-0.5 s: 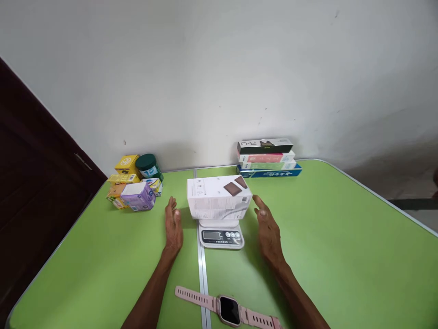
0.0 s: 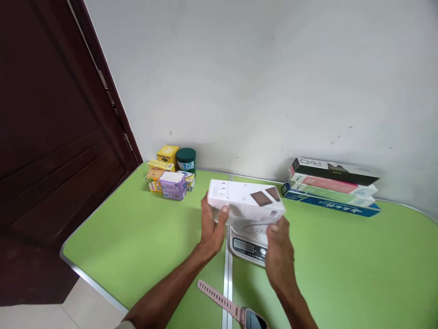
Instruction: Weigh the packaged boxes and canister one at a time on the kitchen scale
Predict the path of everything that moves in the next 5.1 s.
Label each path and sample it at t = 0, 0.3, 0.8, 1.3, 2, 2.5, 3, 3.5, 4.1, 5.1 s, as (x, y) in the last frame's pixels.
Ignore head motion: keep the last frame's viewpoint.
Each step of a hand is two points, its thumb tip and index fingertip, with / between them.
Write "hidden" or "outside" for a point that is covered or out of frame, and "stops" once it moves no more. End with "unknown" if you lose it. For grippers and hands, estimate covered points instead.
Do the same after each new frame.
large white box with brown pictures: (245, 205) (173, 200) (156, 194) stops
black and white R&O box: (334, 172) (334, 172) (334, 172) (334, 172) (333, 167) (338, 173) (365, 210) (405, 237) (316, 210) (259, 220)
pink toothpaste box: (332, 184) (332, 184) (332, 184) (332, 184) (330, 179) (335, 187) (360, 227) (405, 257) stops
light green toothpaste box: (331, 195) (331, 195) (331, 195) (331, 195) (327, 189) (335, 197) (361, 239) (404, 274) stops
blue toothpaste box: (331, 203) (331, 203) (331, 203) (331, 203) (328, 198) (338, 205) (364, 251) (396, 284) stops
left hand: (223, 206)/(209, 190) (159, 200)/(155, 193) (143, 195)/(141, 193) (215, 197)/(199, 176) (330, 197)/(311, 180) (331, 206)/(314, 191) (339, 243)/(323, 221) (351, 255)/(319, 208) (289, 227)/(264, 197) (223, 218)/(212, 200)
right hand: (269, 222)/(264, 205) (187, 210)/(196, 194) (164, 211)/(175, 194) (344, 229)/(343, 218) (402, 192)/(381, 187) (408, 202)/(373, 195) outside/(428, 251) outside (381, 250)/(401, 225) (308, 244)/(295, 229)

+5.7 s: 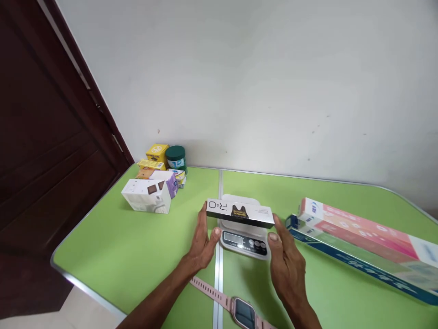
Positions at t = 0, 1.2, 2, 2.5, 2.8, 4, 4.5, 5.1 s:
black and white R&O box: (240, 214) (137, 217) stops
pink toothpaste box: (370, 234) (370, 234) (369, 230) (305, 211) (252, 211) (244, 215) (209, 221) (130, 214)
left hand: (219, 227)/(207, 202) (135, 220)/(108, 213) (350, 228)/(302, 197) (289, 219)/(262, 189) (231, 216)/(218, 198) (224, 225)/(212, 201) (176, 239)/(169, 211) (119, 211)/(113, 206)
right hand: (270, 233)/(272, 213) (168, 238)/(174, 213) unknown

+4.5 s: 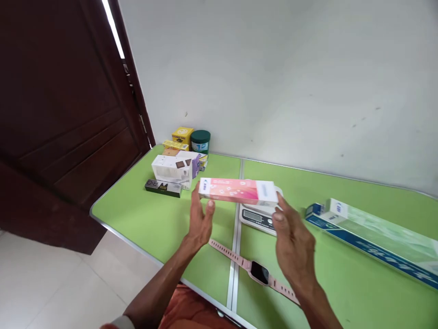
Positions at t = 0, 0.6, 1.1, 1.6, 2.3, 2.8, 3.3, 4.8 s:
pink toothpaste box: (238, 192) (158, 184) (160, 188) stops
light green toothpaste box: (383, 232) (383, 232) (383, 232) (395, 235) (283, 193) (264, 198) (264, 198) (155, 180)
left hand: (209, 201)/(199, 181) (148, 180)/(142, 176) (218, 205)/(199, 180) (383, 232)/(329, 203) (272, 198)/(251, 179) (228, 187)/(223, 181) (235, 193)/(228, 184) (156, 185)/(134, 177)
right hand: (272, 214)/(273, 194) (168, 193)/(177, 182) (333, 228)/(344, 208) outside (332, 224)/(325, 208) unknown

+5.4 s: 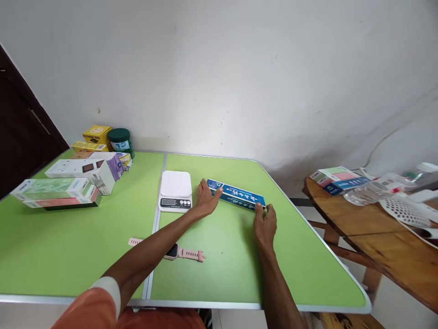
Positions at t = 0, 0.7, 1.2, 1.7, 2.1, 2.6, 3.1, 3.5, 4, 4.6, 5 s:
large white box with brown pictures: (82, 173) (82, 173) (82, 173) (82, 173) (82, 173) (82, 173) (82, 173) (82, 173) (102, 172) (141, 167) (174, 171)
blue toothpaste box: (236, 196) (188, 182) (178, 183) (178, 183) (176, 186) (59, 186) (55, 186) (44, 184) stops
left hand: (222, 189)/(206, 178) (171, 182)/(158, 171) (134, 181)/(137, 178) (146, 185)/(141, 179) (147, 190)/(140, 178) outside outside (46, 154)/(42, 148) (97, 155)/(90, 163) (131, 146)/(125, 152) (162, 154)/(158, 154)
right hand: (259, 202)/(266, 200) (212, 193)/(215, 184) (212, 189)/(211, 188) (207, 191)/(209, 187) (197, 193)/(199, 185) (89, 201)/(106, 180) (93, 190)/(100, 174) (101, 179)/(103, 159) (114, 176)/(117, 157) (153, 169)/(161, 148) (187, 170)/(193, 152)

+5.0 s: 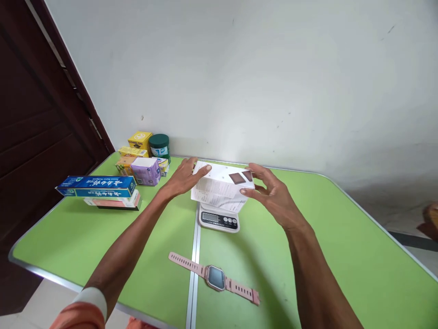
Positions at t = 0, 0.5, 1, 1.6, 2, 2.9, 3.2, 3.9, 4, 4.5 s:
large white box with brown pictures: (222, 186) (222, 187) (222, 187) (288, 189) (285, 180) (274, 164) stops
blue toothpaste box: (96, 186) (96, 186) (96, 186) (96, 186) (96, 186) (96, 186) (96, 186) (108, 186) (113, 186) (217, 192)
left hand: (210, 166)/(202, 164) (167, 181)/(180, 185) (192, 187)/(181, 175) (264, 195)/(258, 171) (267, 187)/(259, 170) (254, 194)/(242, 171) (142, 182)/(119, 164) (64, 189)/(67, 183) (68, 189)/(72, 182) (191, 197)/(182, 185)
right hand: (241, 187)/(248, 165) (259, 205)/(258, 201) (250, 205)/(248, 194) (290, 203)/(297, 198) (265, 189)/(304, 193) unknown

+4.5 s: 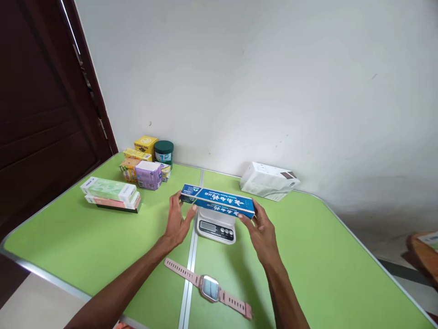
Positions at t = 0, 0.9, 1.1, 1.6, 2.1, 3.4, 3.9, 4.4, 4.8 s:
light green toothpaste box: (109, 191) (109, 191) (109, 191) (109, 191) (109, 191) (109, 191) (109, 191) (131, 191) (145, 191)
blue toothpaste box: (218, 201) (218, 207) (218, 207) (288, 218) (279, 206) (277, 201) stops
left hand: (193, 204)/(184, 190) (186, 205)/(182, 193) (192, 210)/(187, 195) (283, 225)/(253, 196) (279, 214)/(248, 194) (284, 207)/(254, 185) (100, 190)/(74, 184) (113, 192)/(116, 192) (124, 190)/(123, 185)
right hand: (238, 212)/(247, 198) (258, 220)/(252, 217) (248, 224)/(249, 217) (318, 236)/(316, 233) (281, 210)/(309, 220) (303, 207)/(301, 209) (248, 214)/(244, 204) (141, 207)/(159, 188) (156, 200)/(166, 185)

